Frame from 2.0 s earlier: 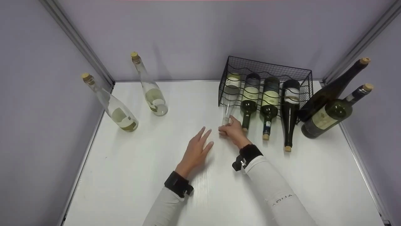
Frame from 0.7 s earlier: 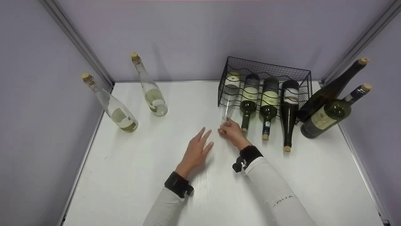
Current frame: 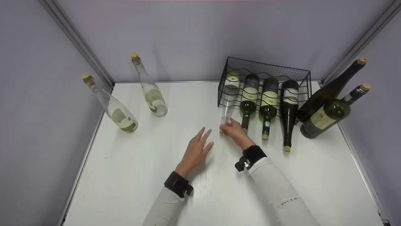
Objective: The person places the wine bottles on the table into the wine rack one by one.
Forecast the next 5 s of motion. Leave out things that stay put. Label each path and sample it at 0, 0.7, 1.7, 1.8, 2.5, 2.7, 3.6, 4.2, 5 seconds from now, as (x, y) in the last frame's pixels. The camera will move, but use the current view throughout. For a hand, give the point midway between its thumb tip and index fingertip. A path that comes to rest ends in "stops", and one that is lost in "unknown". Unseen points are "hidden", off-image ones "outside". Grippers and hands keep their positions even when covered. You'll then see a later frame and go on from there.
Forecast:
left hand: (211, 136) (213, 138) (217, 138) (218, 137) (224, 136) (227, 135) (228, 133) (229, 134) (228, 129)
right hand: (225, 122) (228, 127) (259, 129) (262, 130) (288, 128) (300, 127) (325, 120) (321, 118) (319, 122)

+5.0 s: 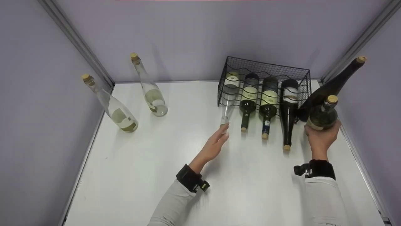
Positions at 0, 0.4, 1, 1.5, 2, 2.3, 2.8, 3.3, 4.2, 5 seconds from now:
green wine bottle with cream label: (323, 117) (309, 119) (297, 122) (285, 126) (278, 128) (274, 126) (266, 120) (261, 117) (249, 107) (232, 97)
left hand: (227, 128) (234, 123) (241, 121) (244, 126) (246, 135) (246, 137) (241, 139) (237, 138) (228, 133) (221, 125)
right hand: (318, 120) (311, 122) (299, 121) (292, 125) (285, 124) (280, 122) (271, 118) (269, 117) (263, 119) (256, 122)

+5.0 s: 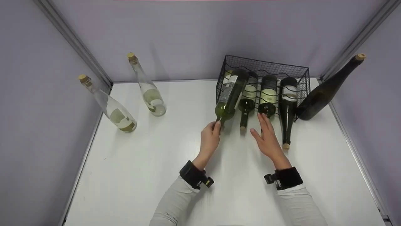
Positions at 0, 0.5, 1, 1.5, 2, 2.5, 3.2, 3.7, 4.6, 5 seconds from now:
green wine bottle with cream label: (230, 96) (228, 92) (225, 91) (226, 89) (227, 86) (228, 85) (228, 82) (229, 79) (230, 76) (230, 76)
left hand: (220, 124) (219, 117) (218, 115) (217, 112) (221, 111) (224, 109) (221, 106) (222, 102) stops

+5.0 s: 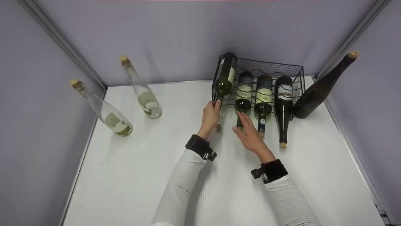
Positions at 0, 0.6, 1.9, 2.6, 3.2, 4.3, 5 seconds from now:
left hand: (218, 103) (219, 104) (220, 107) (209, 108) (189, 119) (144, 125) (114, 125)
right hand: (235, 119) (235, 120) (233, 121) (227, 127) (221, 131) unknown

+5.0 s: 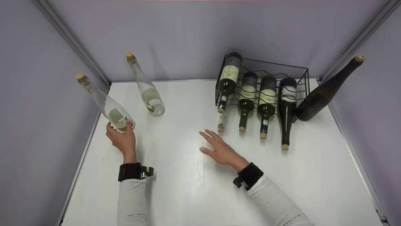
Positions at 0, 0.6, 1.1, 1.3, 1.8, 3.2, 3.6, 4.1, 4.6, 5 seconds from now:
clear glass wine bottle with gold-white label: (112, 109) (112, 109) (112, 108) (112, 108) (116, 112) (157, 114) (169, 121) (179, 128) stops
left hand: (117, 121) (109, 113) (109, 109) (109, 108) (117, 109) (157, 114) (170, 121) (178, 127) (182, 130) (181, 130)

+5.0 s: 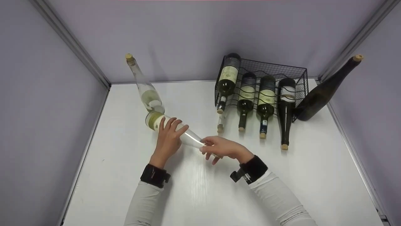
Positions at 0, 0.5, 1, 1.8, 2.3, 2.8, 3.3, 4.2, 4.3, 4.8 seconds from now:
clear glass wine bottle with gold-white label: (178, 131) (179, 128) (180, 119) (192, 106) (211, 90) (231, 87) (245, 87) (250, 87) (250, 87) (251, 83)
left hand: (180, 131) (184, 128) (185, 121) (185, 118) (195, 119) (206, 123) (214, 125) (216, 128) unknown
right hand: (198, 147) (198, 146) (199, 142) (207, 134) (218, 127) (233, 122) (242, 119) (245, 113) (245, 112) (245, 108)

